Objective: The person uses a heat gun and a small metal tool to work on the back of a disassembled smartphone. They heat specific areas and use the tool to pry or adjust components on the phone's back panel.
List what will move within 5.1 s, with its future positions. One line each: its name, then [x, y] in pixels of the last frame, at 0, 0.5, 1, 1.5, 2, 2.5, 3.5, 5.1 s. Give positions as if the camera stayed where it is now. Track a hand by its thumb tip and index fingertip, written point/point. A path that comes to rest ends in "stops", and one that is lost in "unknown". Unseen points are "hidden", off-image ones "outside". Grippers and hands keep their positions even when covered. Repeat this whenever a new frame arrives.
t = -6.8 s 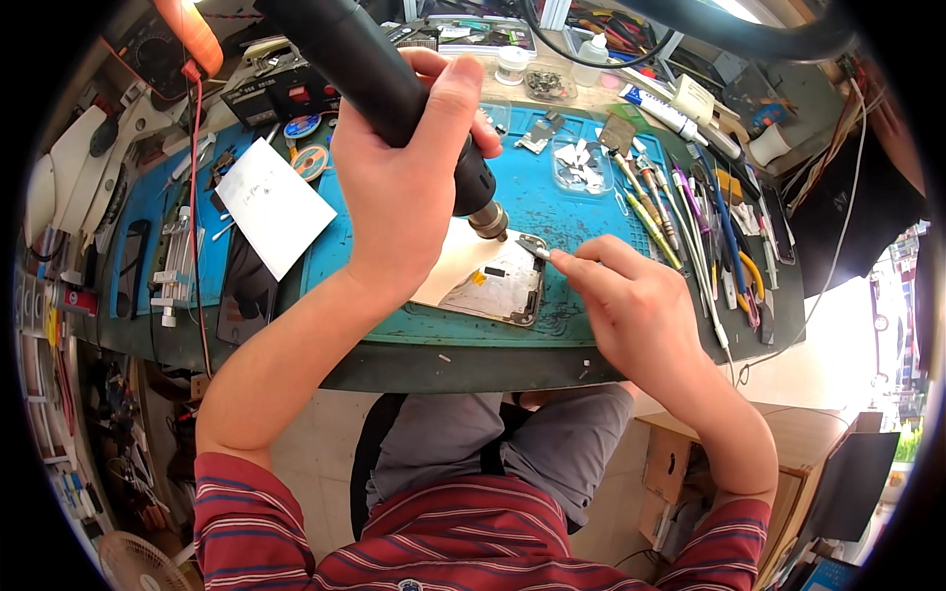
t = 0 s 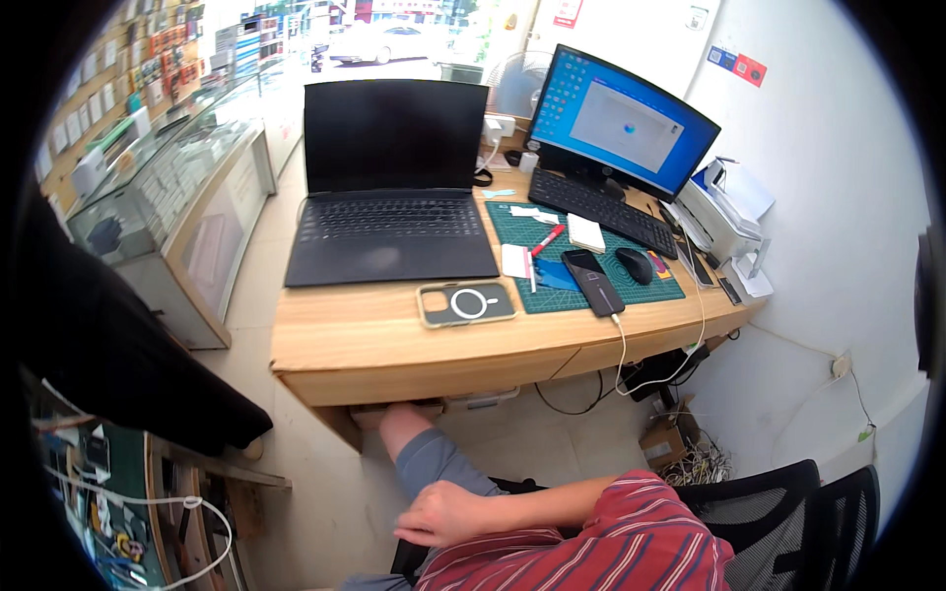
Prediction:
right hand: [402, 532]/[420, 526] [412, 557]/[393, 530] [394, 577]/[371, 551] unknown

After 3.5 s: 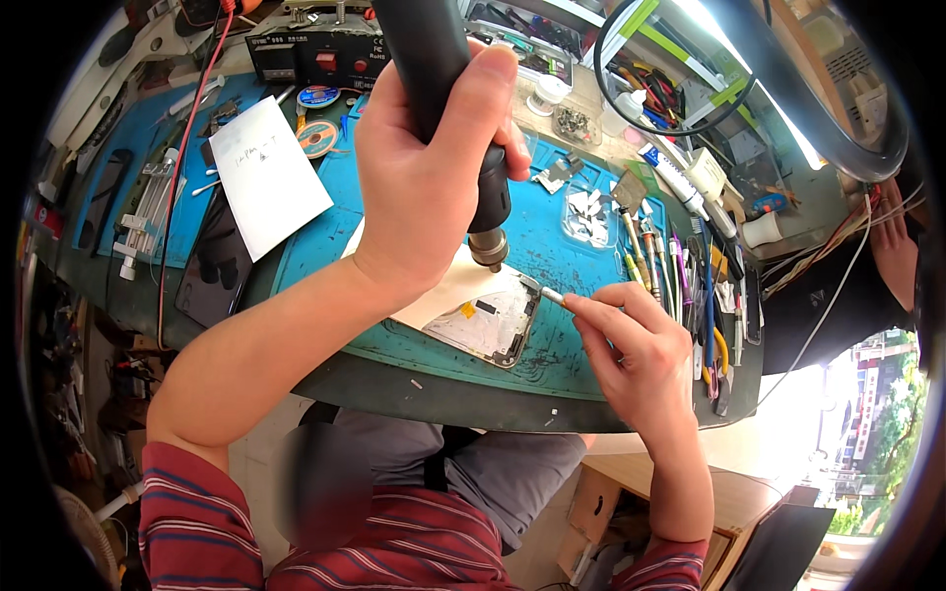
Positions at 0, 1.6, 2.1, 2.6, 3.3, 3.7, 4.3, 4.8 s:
black heat gun with metal nozzle: [449, 103] [453, 114] [452, 116] [450, 116] [417, 100] [392, 78] [380, 68] [372, 71]
yellow-handled metal craft knife: [562, 300] [550, 294] [547, 293] [543, 288] hidden hidden hidden [651, 280]
left hand: [496, 58]/[503, 61] [507, 72]/[509, 63] [503, 69]/[502, 61] [488, 67]/[491, 63] [447, 38]/[455, 41] [419, 11]/[441, 18] outside outside
right hand: [586, 323]/[575, 304] [577, 315]/[563, 295] [574, 315]/[562, 297] [573, 310]/[557, 286] [581, 290]/[549, 243] [638, 209]/[633, 190] [615, 204]/[624, 203] [645, 199]/[636, 203]

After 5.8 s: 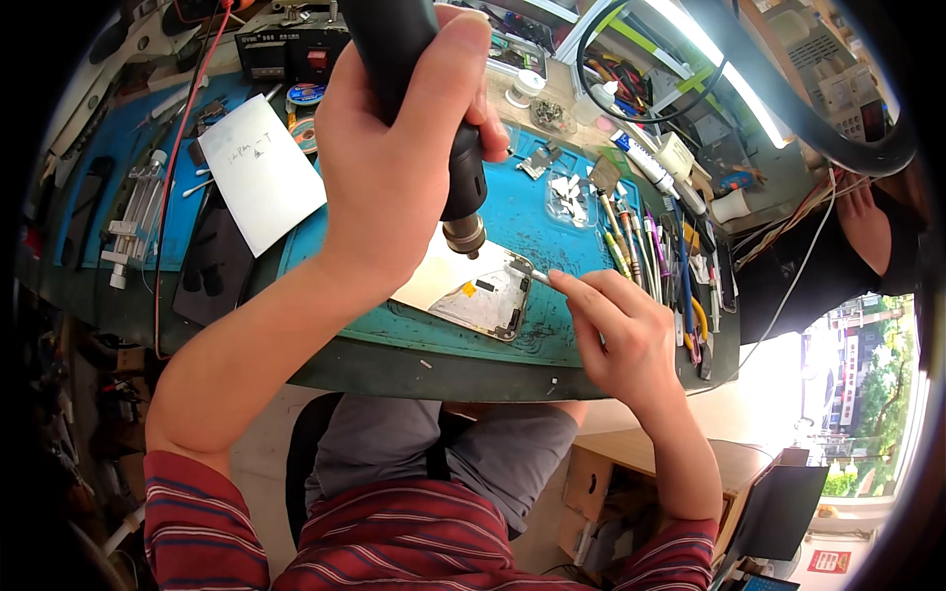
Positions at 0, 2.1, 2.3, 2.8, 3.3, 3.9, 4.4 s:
black heat gun with metal nozzle: [417, 89] hidden [433, 104] [411, 88] [398, 71] stops
right hand: [580, 306]/[557, 276] [564, 302]/[540, 276] [563, 300]/[541, 275] [557, 298]/[516, 257] [611, 215]/[590, 183] [594, 185]/[602, 186] [618, 182]/[614, 174]

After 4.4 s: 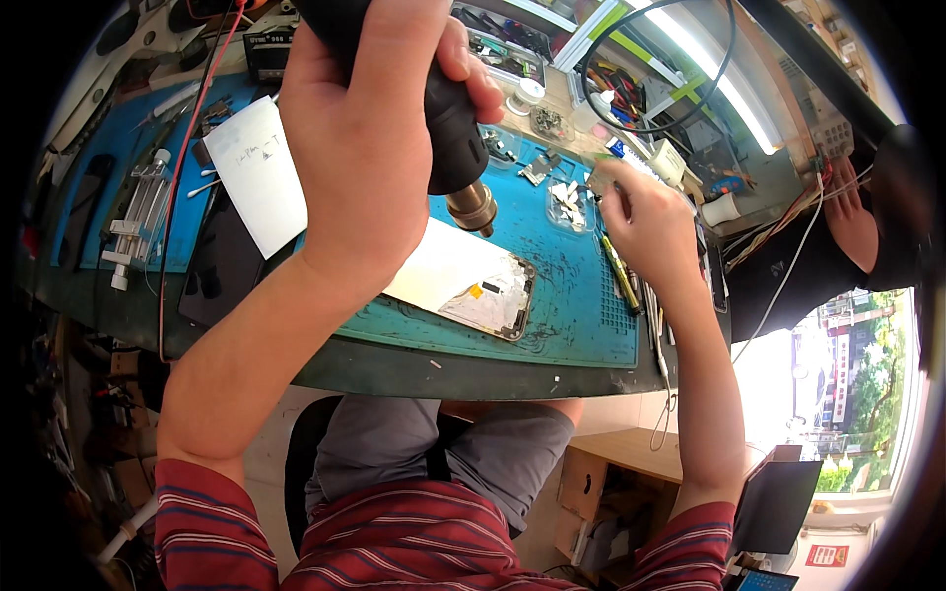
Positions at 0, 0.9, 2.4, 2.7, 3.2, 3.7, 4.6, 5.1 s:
black heat gun with metal nozzle: [421, 81] [421, 94] [442, 109] [442, 109] [442, 110] [444, 108] [401, 68] [392, 64]
yellow-handled metal craft knife: hidden [545, 283] [533, 277] [529, 276] [523, 278] [526, 274] [557, 269] [551, 261]
left hand: outside [431, 0]/[459, 15] [495, 82]/[501, 67] [495, 80]/[502, 67] [498, 84]/[500, 69] [500, 86]/[504, 69] [423, 8]/[431, 10] outside
right hand: [614, 189]/[610, 181] [584, 307]/[561, 280] [569, 311]/[546, 279] [568, 323]/[544, 284] [554, 329]/[537, 287] [557, 312]/[538, 281] [553, 295]/[517, 251] [556, 272]/[518, 238]

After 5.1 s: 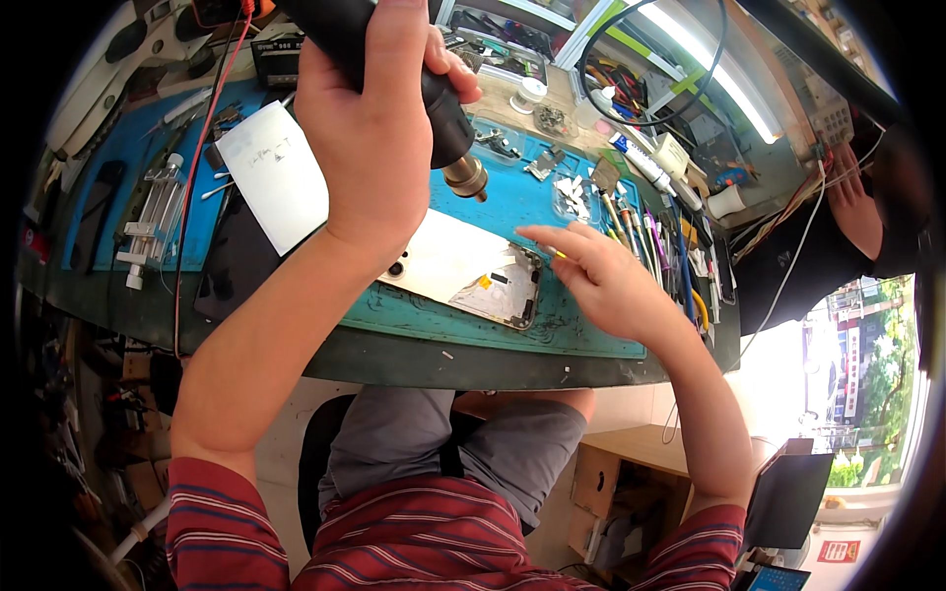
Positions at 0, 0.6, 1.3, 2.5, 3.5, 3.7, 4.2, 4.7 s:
black heat gun with metal nozzle: [399, 66] [402, 71] [375, 63] [373, 68] [388, 77] [388, 81] [391, 86] [380, 75]
yellow-handled metal craft knife: [559, 254] [627, 241] [694, 229] [687, 231] hidden hidden hidden hidden
right hand: [564, 266]/[526, 233] [612, 198]/[601, 186] [587, 195]/[603, 197] [581, 189]/[601, 192] [573, 241]/[577, 232] [530, 291]/[534, 285] [521, 287]/[530, 286] [581, 225]/[590, 227]

